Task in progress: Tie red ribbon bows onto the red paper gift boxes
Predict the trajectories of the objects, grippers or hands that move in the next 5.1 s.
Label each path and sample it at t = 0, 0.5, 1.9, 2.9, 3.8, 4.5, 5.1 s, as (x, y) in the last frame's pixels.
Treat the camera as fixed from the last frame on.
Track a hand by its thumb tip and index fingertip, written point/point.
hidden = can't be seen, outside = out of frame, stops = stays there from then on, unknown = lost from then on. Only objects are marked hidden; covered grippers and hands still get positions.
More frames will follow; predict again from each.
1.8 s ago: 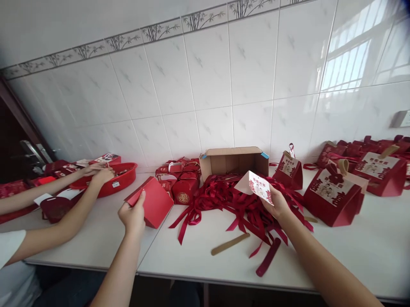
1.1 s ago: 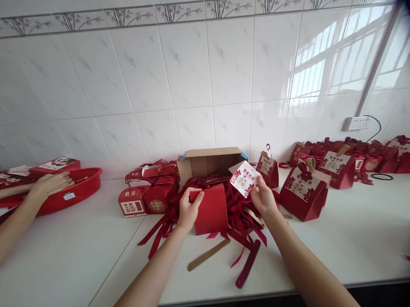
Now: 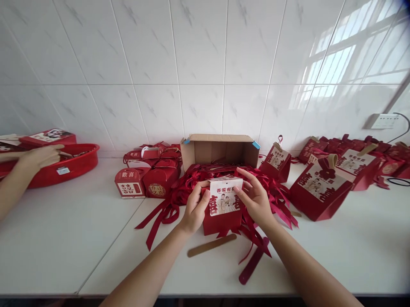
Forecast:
red triangular paper gift box: (222, 213) (223, 214) (221, 216) (219, 216) (216, 216) (215, 221) (218, 221)
white printed folded card: (225, 197) (224, 198) (222, 202) (222, 201) (220, 202) (217, 209) (220, 210)
tan handle strap: hidden hidden hidden (261, 209) (334, 163) (195, 205) (201, 215)
left hand: (208, 190)/(214, 185) (211, 189)/(211, 191) (214, 193)/(217, 186) (215, 190)/(210, 195) (214, 190)/(209, 197) (210, 196)/(211, 199) (221, 185)/(223, 190)
right hand: (236, 188)/(238, 172) (234, 190)/(235, 183) (231, 195)/(230, 186) (271, 217)/(266, 218) (317, 194)/(320, 193) (225, 191)/(217, 192) (225, 189)/(218, 192)

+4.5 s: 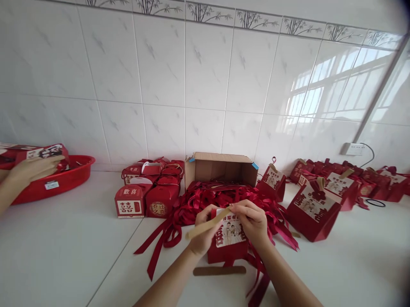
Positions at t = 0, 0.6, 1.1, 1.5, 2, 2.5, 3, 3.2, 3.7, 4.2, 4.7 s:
red triangular paper gift box: (227, 242) (233, 242) (234, 242) (233, 243) (229, 243) (230, 241) (227, 226) (225, 225) stops
white printed folded card: (229, 229) (234, 230) (234, 229) (233, 228) (230, 227) (230, 229) (228, 220) (225, 220) (225, 222) stops
tan handle strap: (208, 224) (216, 235) (217, 234) (226, 233) (218, 247) (224, 252) (202, 226) (203, 207) (215, 209) (214, 215) (213, 217)
left hand: (223, 216)/(222, 218) (235, 204)/(236, 210) (228, 201)/(233, 202) (223, 214)/(223, 214) (220, 214)/(221, 213) (220, 218)/(223, 216) (218, 221)/(225, 206) (212, 209)/(218, 206) (209, 220)/(219, 204) (218, 217)/(220, 215) (211, 220)/(221, 218)
right hand: (236, 210)/(230, 212) (237, 209)/(231, 212) (237, 208)/(231, 210) (237, 208)/(230, 210) (231, 214)/(229, 215) (232, 215)/(231, 206) (234, 214)/(242, 217) (232, 217)/(240, 219) (226, 226)/(232, 226) stops

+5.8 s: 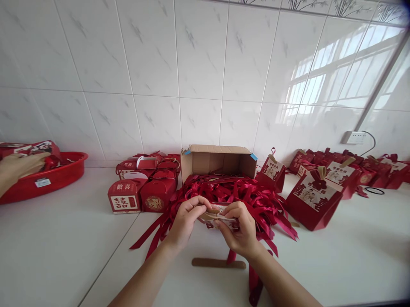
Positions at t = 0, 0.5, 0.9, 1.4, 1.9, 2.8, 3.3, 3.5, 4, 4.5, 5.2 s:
red triangular paper gift box: (218, 219) (217, 219) (217, 220) (220, 215) (221, 217) (227, 210) (228, 208) (228, 208) (229, 211) (227, 213) (227, 214)
white printed folded card: (218, 217) (218, 218) (218, 219) (221, 212) (224, 214) (231, 207) (232, 204) (232, 204) (233, 208) (231, 210) (230, 211)
tan handle strap: (208, 215) (208, 216) (204, 218) (209, 214) (212, 216) (222, 205) (226, 208) (226, 207) (228, 210) (224, 211) (223, 214)
left hand: (207, 206)/(210, 210) (208, 210)/(213, 216) (211, 214)/(219, 215) (213, 216)/(220, 219) (212, 216)/(220, 219) (212, 210)/(215, 210) (211, 216)/(216, 212) (211, 214)/(214, 215) (213, 215)/(217, 214) stops
right hand: (218, 219)/(226, 220) (219, 220)/(227, 221) (219, 220)/(227, 220) (218, 220)/(225, 221) (217, 218)/(225, 220) (220, 212)/(224, 210) (219, 216)/(217, 208) (218, 216)/(216, 211) (220, 219)/(218, 211) (219, 219)/(216, 211) (221, 217)/(223, 217)

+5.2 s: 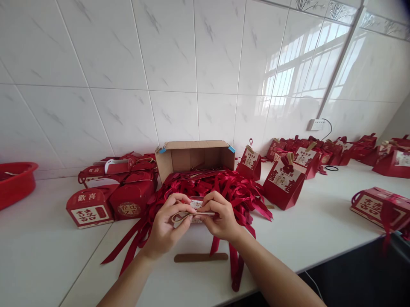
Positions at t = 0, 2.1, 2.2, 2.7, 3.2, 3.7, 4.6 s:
red triangular paper gift box: (194, 214) (285, 186) (286, 186) (301, 175) stops
white printed folded card: (195, 211) (292, 179) (293, 179) (305, 168) stops
tan handle strap: (181, 217) (304, 165) (305, 164) (309, 157) stops
dark red handle strap: (239, 267) (239, 267) (239, 267) (239, 267) (245, 265) (251, 269) (247, 263)
pile of red ribbons: (204, 198) (204, 198) (204, 198) (204, 198) (193, 202) (191, 200) (197, 191)
left hand: (190, 216)/(195, 214) (188, 205)/(183, 187) (187, 205)/(183, 187) (188, 205)/(183, 187) (194, 209)/(187, 191) (210, 243)/(206, 208) (199, 205)/(194, 196)

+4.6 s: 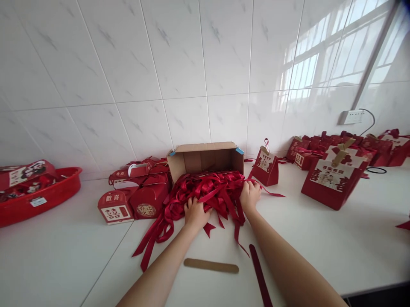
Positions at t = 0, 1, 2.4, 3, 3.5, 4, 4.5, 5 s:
tan handle strap: (211, 266) (230, 243) (204, 212) (203, 205) (169, 224) stops
pile of red ribbons: (206, 194) (202, 201) (205, 186) (204, 180) (206, 180) (205, 183) (208, 181) (207, 186)
left hand: (210, 209)/(206, 199) (245, 254)/(240, 240) (207, 194)/(201, 189) (208, 187)/(201, 182) (196, 185)/(198, 180) outside/(277, 281) (207, 208)/(204, 196) (186, 210)/(187, 205)
right hand: (247, 183)/(242, 184) (229, 187)/(226, 190) (213, 191)/(215, 189) (212, 185)/(214, 183) (243, 176)/(236, 175) (247, 183)/(240, 185) (247, 186)/(240, 180) (211, 210)/(204, 204)

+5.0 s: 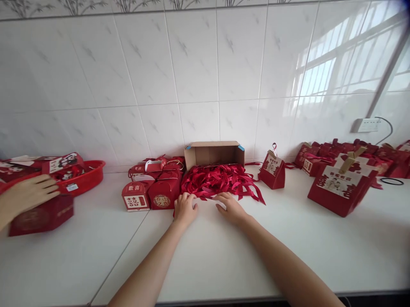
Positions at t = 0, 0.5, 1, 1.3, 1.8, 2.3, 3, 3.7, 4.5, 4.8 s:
single red ribbon: hidden (205, 200) (208, 200) (212, 205) (224, 198) (209, 190) (217, 207) (221, 210) (220, 215) (220, 215)
small red gift box with gold emblem: (163, 194) (163, 194) (163, 194) (163, 194) (163, 194) (163, 194) (162, 190) (205, 193) (215, 195) (216, 195)
left hand: (196, 203)/(197, 199) (187, 202)/(188, 197) (202, 202)/(208, 201) (215, 217)/(220, 218) (204, 210)/(209, 210) (155, 186)/(154, 182) (172, 190)/(148, 185) (199, 202)/(198, 184) (203, 205)/(205, 196) (204, 205)/(206, 198)
right hand: (219, 204)/(212, 199) (217, 201)/(212, 202) (211, 196)/(206, 206) (212, 200)/(215, 203) (244, 182)/(246, 180) (263, 183)/(265, 179) (260, 182)/(258, 185) (230, 186)/(233, 192) (225, 190)/(229, 188) (226, 192)/(231, 189)

